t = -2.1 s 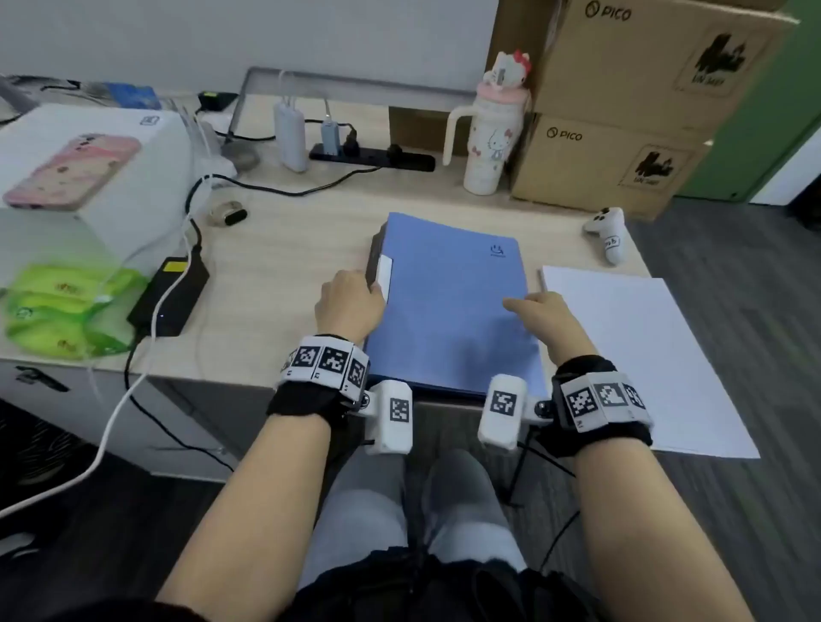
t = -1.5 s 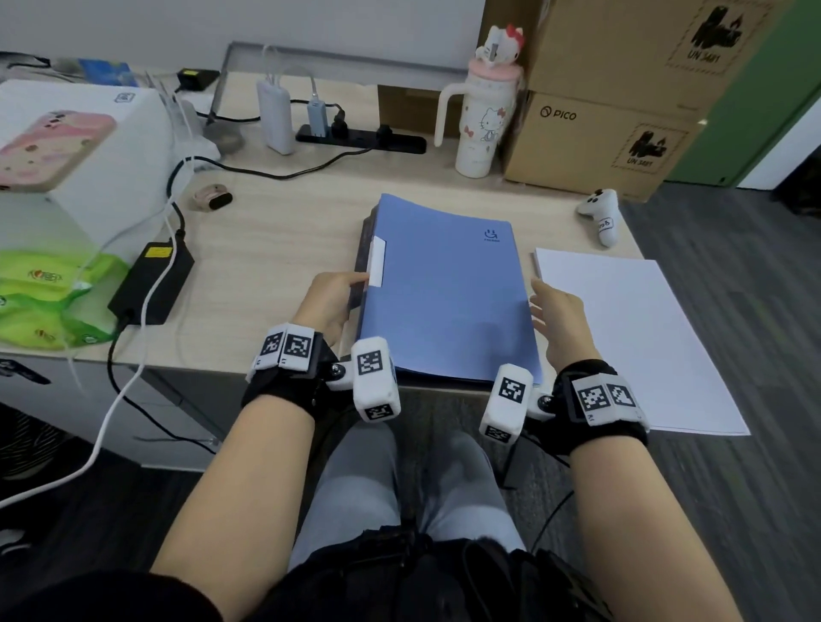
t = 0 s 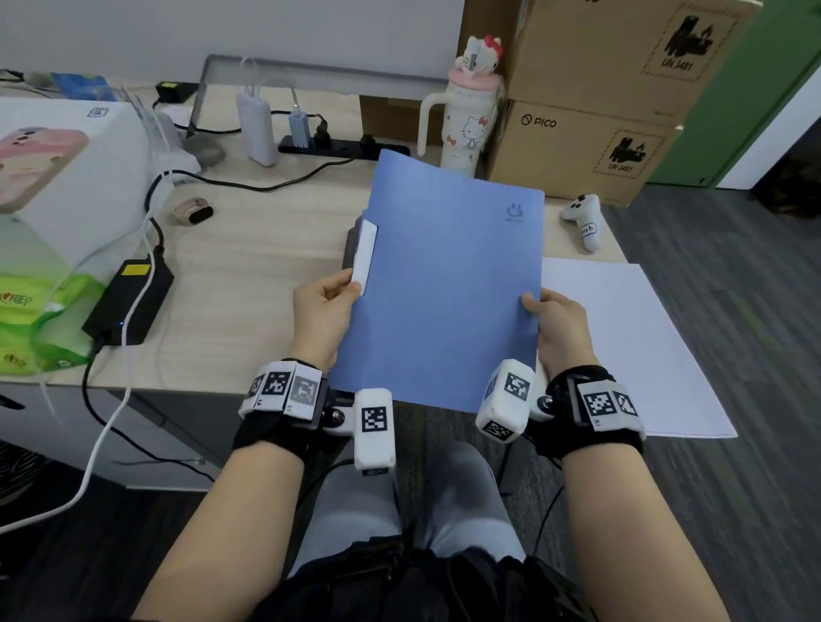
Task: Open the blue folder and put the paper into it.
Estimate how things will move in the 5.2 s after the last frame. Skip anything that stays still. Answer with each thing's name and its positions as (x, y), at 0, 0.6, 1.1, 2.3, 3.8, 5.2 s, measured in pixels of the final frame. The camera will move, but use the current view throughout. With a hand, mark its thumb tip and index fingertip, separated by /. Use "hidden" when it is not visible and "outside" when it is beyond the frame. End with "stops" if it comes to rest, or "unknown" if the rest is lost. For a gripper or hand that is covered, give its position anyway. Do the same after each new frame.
blue folder: (443, 282) (463, 275) (473, 284) (499, 278) (405, 291) (416, 298)
left hand: (355, 286)/(359, 269) (313, 265)/(325, 253) (313, 218)/(325, 231) (411, 293)/(425, 286) (229, 291)/(233, 270) (405, 331)/(376, 281)
right hand: (519, 300)/(514, 294) (546, 291)/(536, 283) (556, 295)/(551, 286) (597, 248)/(560, 255) (334, 326)/(360, 278) (408, 318)/(407, 298)

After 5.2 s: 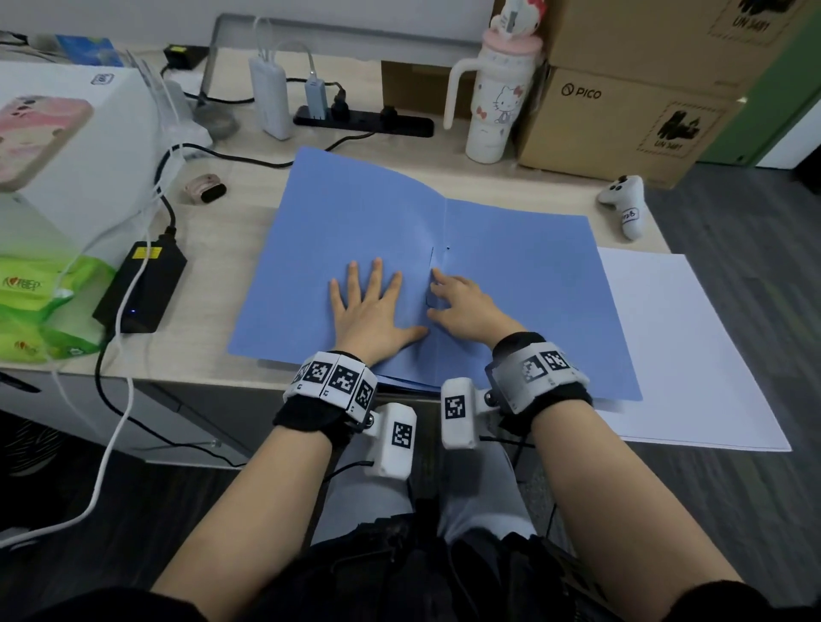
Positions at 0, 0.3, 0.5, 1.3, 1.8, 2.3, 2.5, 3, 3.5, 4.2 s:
white paper sheets: (686, 346) (686, 346) (686, 346) (686, 346) (685, 330) (678, 328) (668, 323) (667, 334) (682, 323) (682, 326)
left hand: (429, 325)/(398, 269) (441, 313)/(417, 263) (504, 315)/(486, 268) (639, 365)/(634, 352) (631, 366)/(629, 351) (695, 343)/(653, 359) (671, 322)/(658, 345) (661, 326)/(646, 342) (696, 321)/(648, 341) (700, 319)/(664, 342)
right hand: (431, 311)/(430, 288) (457, 289)/(450, 273) (534, 282)/(523, 280) (685, 362)/(736, 365) (722, 373)/(734, 347) (700, 365)/(693, 334) (645, 357)/(650, 328) (722, 372)/(733, 377) (684, 345)/(691, 341) (677, 343)/(690, 330)

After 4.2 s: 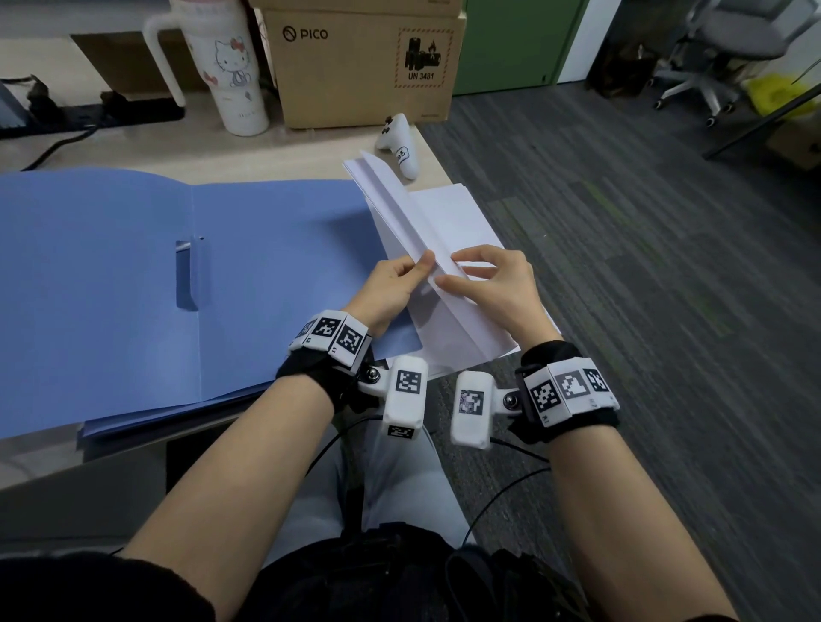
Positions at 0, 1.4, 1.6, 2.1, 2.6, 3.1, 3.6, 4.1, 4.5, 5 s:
white paper sheets: (430, 257) (438, 235) (433, 159) (306, 98) (283, 114) (260, 177) (282, 262) (287, 264) (285, 275) (282, 279)
left hand: (443, 245)/(435, 275) (406, 232)/(420, 251) (371, 208)/(387, 228) (220, 139)/(225, 126) (198, 218)/(216, 230) (184, 250)/(199, 230) (173, 300)/(201, 275) (184, 320)/(211, 281) (200, 326)/(219, 283) (176, 323)/(201, 301)
right hand: (437, 274)/(452, 256) (499, 268)/(489, 248) (518, 231)/(509, 178) (404, 192)/(400, 177) (343, 222)/(352, 213) (338, 232)/(352, 232) (342, 287)/(366, 284) (342, 291)/(365, 295) (333, 292)/(370, 239) (195, 332)/(195, 307)

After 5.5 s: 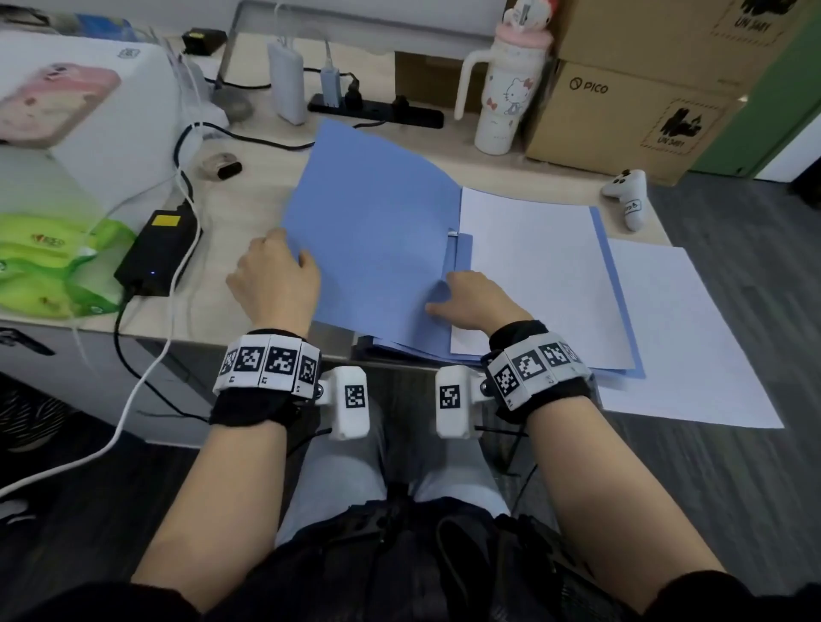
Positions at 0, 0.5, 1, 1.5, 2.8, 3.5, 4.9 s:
blue folder: (449, 269) (442, 262) (553, 239) (566, 274) (549, 261) (552, 245) (527, 240)
left hand: (293, 252)/(280, 231) (356, 198)/(363, 151) (556, 279)/(531, 240) (506, 274)/(497, 265) (470, 247)/(458, 229) (435, 175)/(433, 192) (424, 226)/(449, 220)
right hand: (432, 304)/(449, 299) (434, 271)/(448, 286) (556, 252)/(536, 256) (700, 267)/(659, 273) (603, 281)/(602, 269) (614, 267)/(619, 249) (590, 255)/(607, 244)

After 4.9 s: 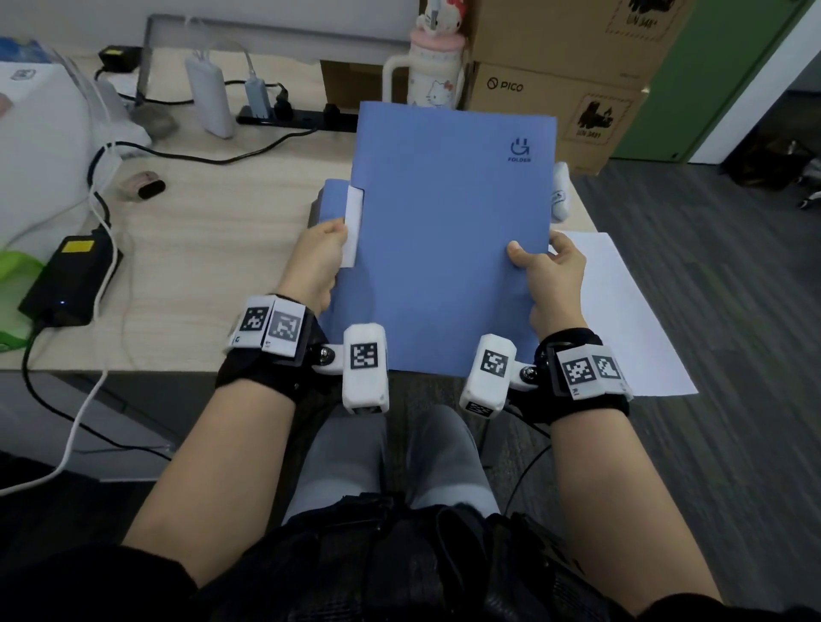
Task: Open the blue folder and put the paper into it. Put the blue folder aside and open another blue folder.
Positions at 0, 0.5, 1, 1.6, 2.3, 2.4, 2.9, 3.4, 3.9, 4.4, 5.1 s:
blue folder: (446, 239) (341, 232) (249, 191) (243, 196) (233, 197) stops
blue folder: (333, 205) (333, 205) (333, 205) (333, 205) (333, 205) (333, 205) (347, 227) (397, 241) (428, 196) (439, 199) (463, 211)
left hand: (346, 232)/(368, 224) (245, 259)/(264, 232) (169, 207)/(185, 190) (163, 205)/(173, 203) (228, 205)/(223, 201) (254, 204)/(254, 202) (333, 256)/(331, 255) (341, 256)/(338, 240) (339, 227)/(336, 193) (322, 224)/(326, 192) (297, 170)/(280, 153)
right hand: (508, 247)/(521, 236) (407, 239)/(401, 224) (316, 196)/(309, 168) (277, 189)/(301, 186) (291, 183)/(294, 178) (301, 189)/(302, 181) (404, 251)/(414, 230) (454, 275)/(479, 243) (505, 241)/(496, 248) (540, 235)/(523, 239) (550, 249)/(544, 243)

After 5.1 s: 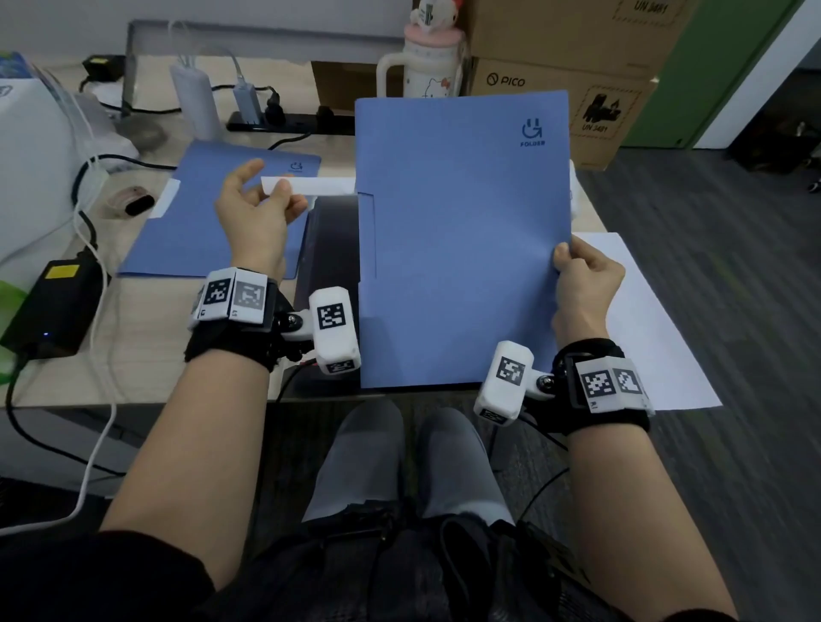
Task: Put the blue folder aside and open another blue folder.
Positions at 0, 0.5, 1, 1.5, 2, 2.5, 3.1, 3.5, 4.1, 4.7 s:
blue folder: (462, 241) (491, 251) (499, 274) (496, 268) (454, 258) (374, 285) (385, 292) (394, 288) (395, 291) (400, 291)
left hand: (282, 184)/(264, 167) (411, 266)/(428, 264) (411, 274)/(426, 268) (409, 278)/(418, 278) (395, 286)/(408, 283) (250, 247)/(294, 246) (195, 268)/(193, 251) (354, 295)/(352, 262) (368, 311)/(354, 270) (391, 291)/(387, 256)
right hand: (556, 256)/(549, 252) (586, 266)/(574, 247) (575, 294)/(564, 286) (600, 230)/(559, 223) (485, 199)/(468, 184) (310, 268)/(338, 215) (305, 323)/(341, 265) (350, 294)/(372, 253) (412, 286)/(392, 264) (438, 283)/(424, 261)

